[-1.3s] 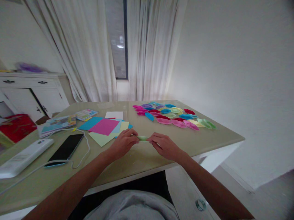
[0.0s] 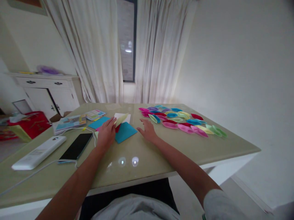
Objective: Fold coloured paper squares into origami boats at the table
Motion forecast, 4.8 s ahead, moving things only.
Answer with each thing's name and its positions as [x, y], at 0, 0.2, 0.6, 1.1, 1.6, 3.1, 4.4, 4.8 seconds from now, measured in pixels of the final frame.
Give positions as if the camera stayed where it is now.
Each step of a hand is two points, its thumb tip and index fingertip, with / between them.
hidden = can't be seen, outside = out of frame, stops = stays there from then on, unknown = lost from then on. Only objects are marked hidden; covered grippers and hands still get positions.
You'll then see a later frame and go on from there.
yellow paper square: [121, 120] [130, 131] [131, 168] [135, 164] [135, 169] [131, 187] stops
left hand: [120, 125]/[118, 119] [118, 140]/[127, 137] [118, 186]/[127, 178] [126, 166]/[126, 157] [128, 168]/[126, 162] unknown
right hand: [137, 128]/[139, 119] [133, 135]/[136, 118] [147, 174]/[138, 170] [148, 163]/[145, 152] [145, 162]/[145, 152] [151, 166]/[148, 178] [152, 164]/[149, 172] [153, 165]/[149, 172]

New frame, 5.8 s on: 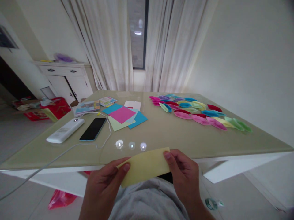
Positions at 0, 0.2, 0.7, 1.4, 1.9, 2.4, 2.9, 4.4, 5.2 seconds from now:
yellow paper square: [146, 166] [145, 162] [151, 157] [147, 159] [139, 156] [149, 139] [135, 153] [145, 156] [145, 148]
left hand: [130, 163]/[129, 159] [126, 159]/[126, 156] [133, 160]/[132, 157] [144, 169]/[141, 166] [133, 165]/[130, 155] [104, 148]/[119, 145] unknown
right hand: [165, 151]/[160, 157] [166, 151]/[158, 152] [148, 157]/[130, 156] [161, 152]/[143, 148] [156, 155]/[159, 167] [159, 150]/[160, 160] [148, 161]/[150, 170] [161, 160]/[154, 160] [154, 151]/[157, 154]

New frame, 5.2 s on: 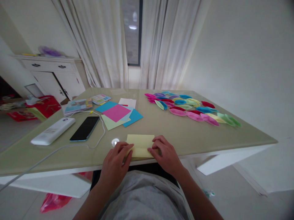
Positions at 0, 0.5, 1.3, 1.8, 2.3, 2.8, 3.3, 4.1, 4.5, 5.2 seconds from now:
yellow paper square: [141, 146] [140, 149] [148, 163] [151, 168] [147, 165] [141, 161] [139, 166] [136, 168] [137, 164] [138, 162]
left hand: [130, 151]/[133, 146] [132, 161]/[134, 156] [128, 182]/[124, 172] [137, 176]/[138, 183] [134, 175]/[132, 184] [130, 174]/[128, 182] [128, 173]/[124, 182] [124, 172]/[122, 184] [121, 173]/[120, 186] [125, 170]/[124, 180]
right hand: [149, 148]/[152, 151] [150, 151]/[154, 152] [144, 174]/[145, 180] [149, 174]/[149, 183] [161, 163]/[157, 178] [159, 161]/[155, 179] [158, 160]/[154, 171] [161, 158]/[166, 169] [161, 159]/[166, 171] [165, 158]/[169, 160]

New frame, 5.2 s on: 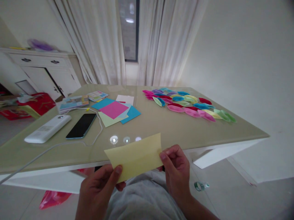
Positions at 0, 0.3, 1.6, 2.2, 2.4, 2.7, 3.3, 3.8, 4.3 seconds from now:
yellow paper square: [136, 158] [144, 155] [124, 148] [161, 144] [160, 140] [163, 141] stops
black smartphone: [82, 126] [82, 126] [82, 126] [82, 126] [82, 126] [83, 124] [70, 118] [60, 115] [59, 116]
left hand: [122, 166]/[122, 176] [131, 167]/[131, 175] [119, 163]/[119, 174] [96, 143]/[91, 142] [93, 131]/[80, 127] [90, 124]/[80, 125] [85, 121]/[57, 116] [81, 121]/[41, 111] [82, 124]/[38, 109]

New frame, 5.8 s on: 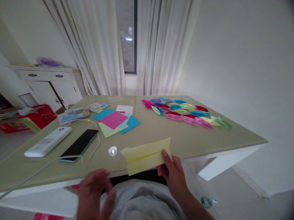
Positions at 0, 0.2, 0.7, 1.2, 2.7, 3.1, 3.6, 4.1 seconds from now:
yellow paper square: [147, 156] [139, 160] [139, 158] [136, 163] [149, 149] [138, 156] [142, 171] [148, 179]
left hand: [122, 178]/[118, 163] [134, 174]/[134, 173] [135, 172]/[134, 172] [140, 173]/[140, 175] [143, 179]/[144, 169] [128, 166]/[131, 179] [131, 180]/[135, 173] [146, 216]/[142, 171]
right hand: [163, 150]/[161, 170] [156, 154]/[157, 176] [151, 160]/[146, 163] [158, 158]/[147, 163] [155, 150]/[156, 162] [155, 154]/[152, 175] [154, 153]/[152, 165] [149, 158]/[146, 159]

